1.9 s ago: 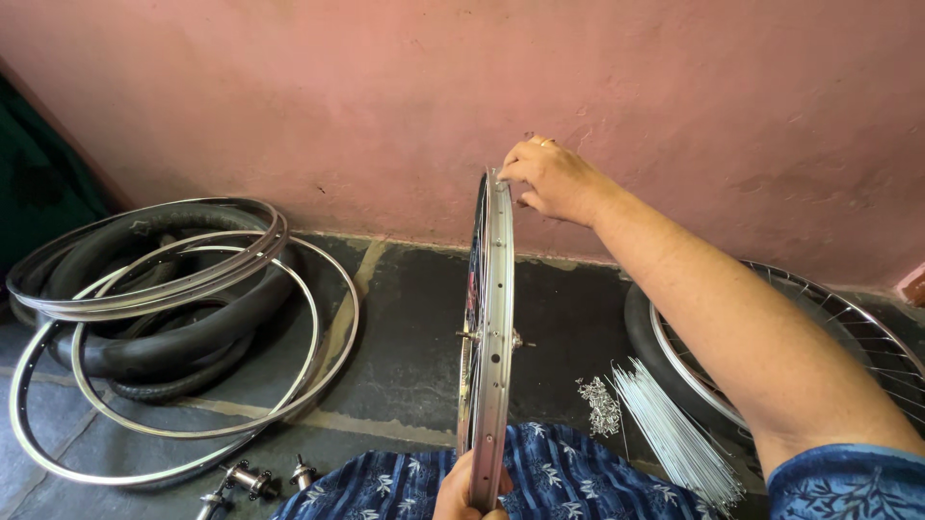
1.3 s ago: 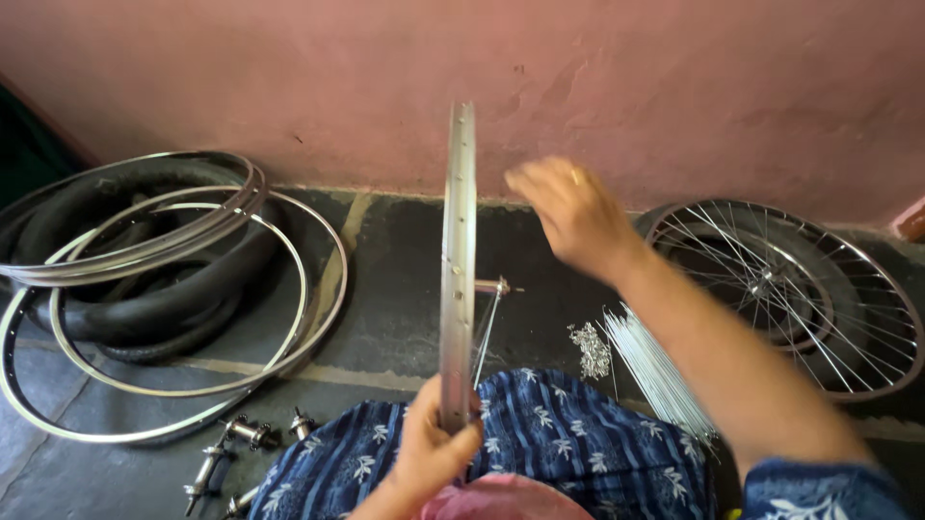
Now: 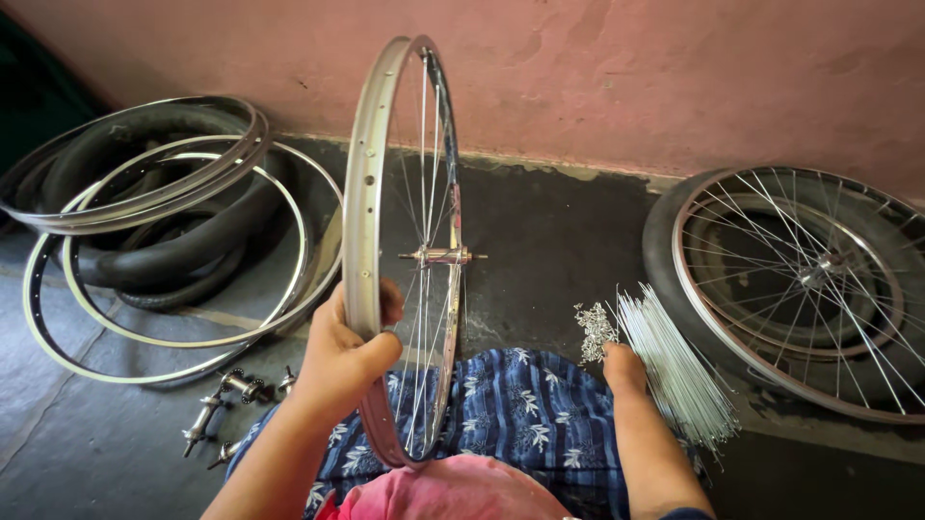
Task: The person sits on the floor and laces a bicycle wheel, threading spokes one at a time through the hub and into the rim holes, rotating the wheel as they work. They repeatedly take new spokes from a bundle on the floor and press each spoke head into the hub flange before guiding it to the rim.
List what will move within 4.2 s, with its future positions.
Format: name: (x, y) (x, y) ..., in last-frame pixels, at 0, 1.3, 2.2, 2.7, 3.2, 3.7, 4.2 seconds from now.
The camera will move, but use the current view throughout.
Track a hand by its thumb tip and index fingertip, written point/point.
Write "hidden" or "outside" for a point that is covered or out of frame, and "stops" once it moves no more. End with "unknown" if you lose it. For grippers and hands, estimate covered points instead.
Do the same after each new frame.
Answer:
partly laced silver bicycle wheel: (416, 256) (428, 264) (444, 271) (431, 276) stops
small metal spoke nipple: hidden hidden (555, 410) (504, 383) hidden hidden hidden
left hand: (389, 340)/(394, 306) (479, 355)/(496, 349) (487, 352)/(497, 353) (486, 346)/(496, 347) (491, 347)/(497, 345) (495, 350)/(502, 348) (489, 354)/(500, 353)
right hand: (603, 347)/(602, 345) (477, 465)/(478, 460) (573, 417)/(565, 405) (515, 391)/(515, 377) (495, 384)/(487, 360) (495, 380)/(495, 361) (528, 368)/(523, 353)

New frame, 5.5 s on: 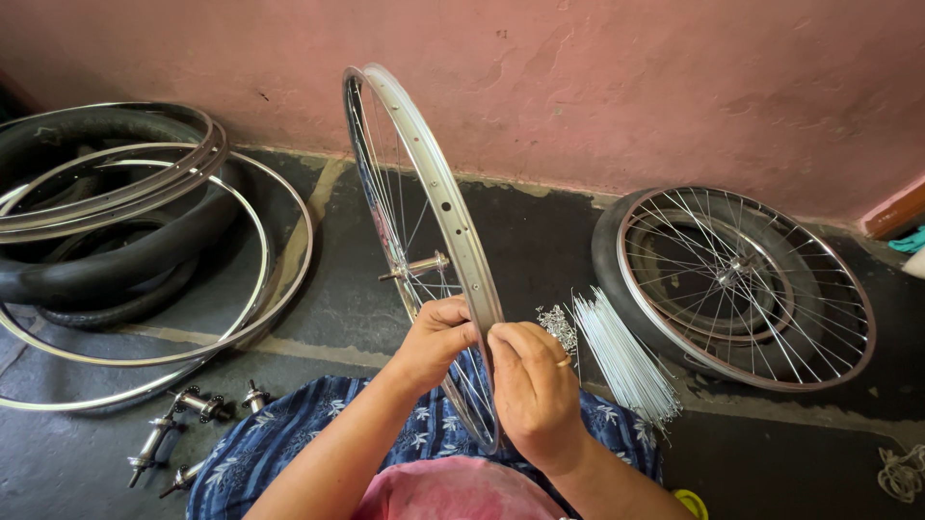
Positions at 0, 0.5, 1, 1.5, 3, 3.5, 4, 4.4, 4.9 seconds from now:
right hand: (495, 340)/(493, 330) (491, 357)/(488, 330) (496, 356)/(486, 336) (504, 417)/(531, 375) (489, 419)/(523, 378) (490, 415)/(522, 366) (500, 344)/(493, 328) (498, 352)/(492, 330) (495, 332)/(494, 318)

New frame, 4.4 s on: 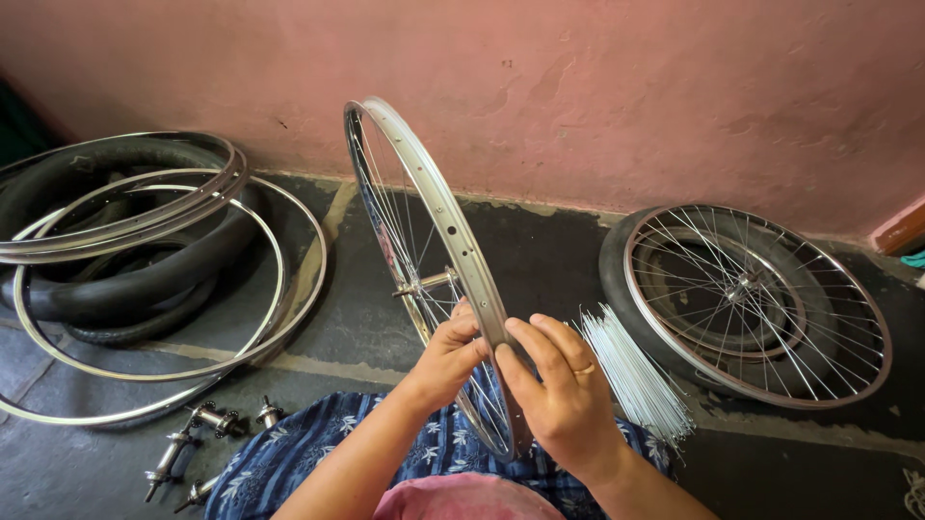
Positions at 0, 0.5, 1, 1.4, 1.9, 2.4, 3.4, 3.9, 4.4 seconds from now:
partly laced silver bicycle wheel: (434, 280) (433, 279) (435, 280) (434, 280) (435, 280) (433, 280) (388, 275) (398, 273) (377, 270)
left hand: (498, 343)/(507, 336) (497, 338)/(504, 334) (501, 347)/(508, 345) (500, 354)/(508, 348) (502, 347)/(509, 341) (503, 346)/(514, 343) (401, 325)/(375, 262) (396, 433)/(369, 401) (337, 387)/(279, 309)
right hand: (508, 367)/(502, 344) (505, 347)/(504, 333) (510, 359)/(510, 343) (512, 363)/(512, 346) (512, 371)/(509, 348) (512, 376)/(507, 354) (442, 460)/(416, 400) (590, 398)/(598, 392) (589, 374)/(597, 364)

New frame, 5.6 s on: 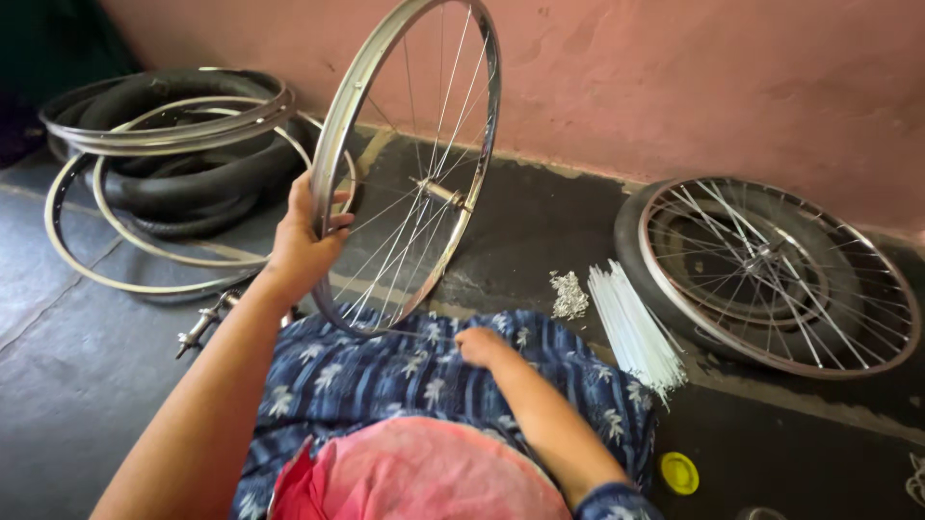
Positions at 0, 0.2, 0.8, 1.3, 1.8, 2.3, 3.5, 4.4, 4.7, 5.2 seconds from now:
partly laced silver bicycle wheel: (416, 176) (414, 173) (398, 174) (383, 183) (370, 175) (365, 172) (399, 193) (400, 209) (378, 207) (363, 206)
thin metal spoke: (412, 337) (405, 333) (480, 272) (510, 236) (497, 233) (482, 231) (470, 215) (354, 202) (328, 169) (334, 145)
left hand: (339, 232)/(322, 172) (330, 226)/(318, 161) (302, 249)/(279, 191) (279, 295)/(253, 234) (247, 276)/(224, 208) (245, 282)/(220, 211) (327, 276)/(313, 240) (291, 171)/(296, 175) (269, 138)/(272, 141) (317, 106)/(302, 113)
right hand: (453, 347)/(445, 348) (450, 349)/(442, 350) (487, 310)/(483, 291) (512, 240)/(512, 235) (482, 229)/(488, 228) (471, 229)/(477, 228) (442, 206)/(455, 204) (436, 233)/(450, 215) (420, 235)/(431, 216) (407, 234)/(418, 214)

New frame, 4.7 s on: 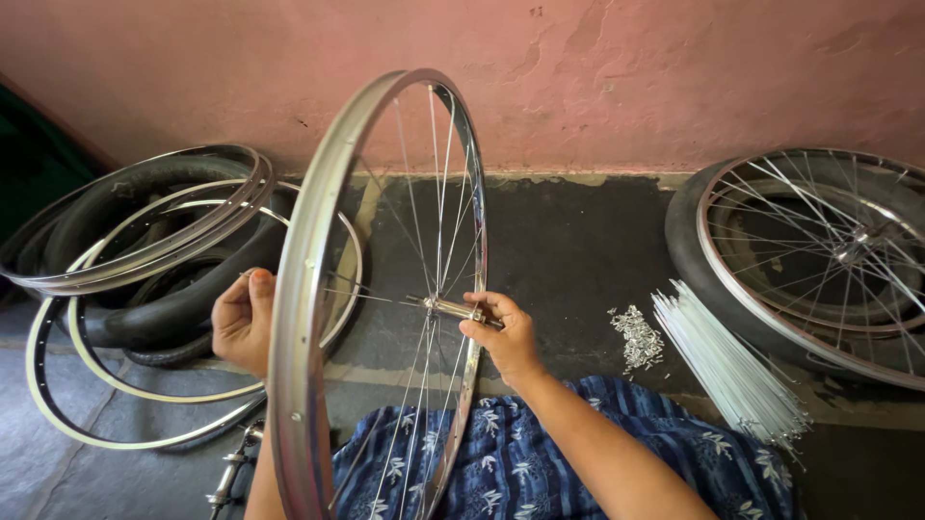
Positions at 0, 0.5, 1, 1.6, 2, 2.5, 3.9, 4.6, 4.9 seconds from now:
partly laced silver bicycle wheel: (405, 303) (386, 308) (380, 312) (391, 305) (390, 310) (418, 311) (395, 307) (416, 308) (434, 302)
thin metal spoke: (340, 290) (350, 298) (338, 300) (346, 350) (361, 381) (399, 389) (388, 391) (392, 382) hidden
left hand: (258, 276)/(263, 279) (316, 257)/(297, 267) (286, 290)/(306, 280) (269, 367)/(278, 342) (303, 459)/(323, 421) (364, 501)/(364, 433) (342, 508)/(354, 438) (354, 481)/(365, 411) (399, 456)/(401, 393)
right hand: (463, 327)/(469, 298) (446, 328)/(453, 299) (445, 330)/(452, 301) (448, 323)/(455, 296) (450, 328)/(456, 290) (645, 358)/(642, 351) (630, 378)/(624, 371) (619, 365)/(616, 361) (588, 381)/(582, 376)

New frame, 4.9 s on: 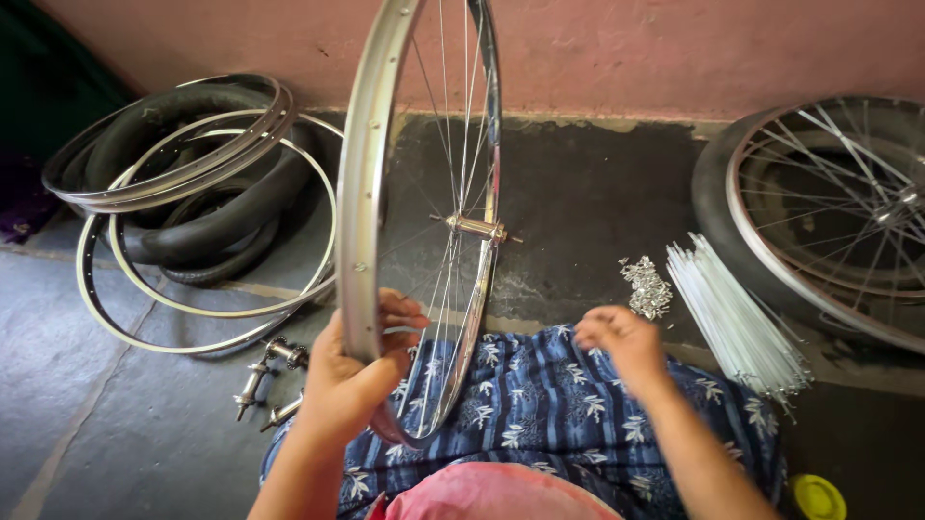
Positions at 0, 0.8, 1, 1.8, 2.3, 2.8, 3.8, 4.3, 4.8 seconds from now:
partly laced silver bicycle wheel: (434, 221) (459, 229) (480, 223) stops
small metal spoke nipple: hidden hidden hidden (572, 351) hidden hidden hidden (563, 334) hidden
left hand: (393, 358)/(398, 303) (515, 335)/(520, 321) (533, 340)/(541, 329) (544, 317)/(551, 320) (542, 320)/(555, 313) (541, 324)/(554, 319) (539, 325)/(551, 323) (544, 322)/(551, 317) (546, 319)/(556, 316)
right hand: (588, 320)/(583, 316) (528, 468)/(527, 457) (535, 476)/(534, 463) (586, 364)/(584, 347) (546, 340)/(538, 327) (547, 351)/(536, 330) (550, 343)/(549, 332) (561, 352)/(571, 338) (548, 344)/(550, 335)

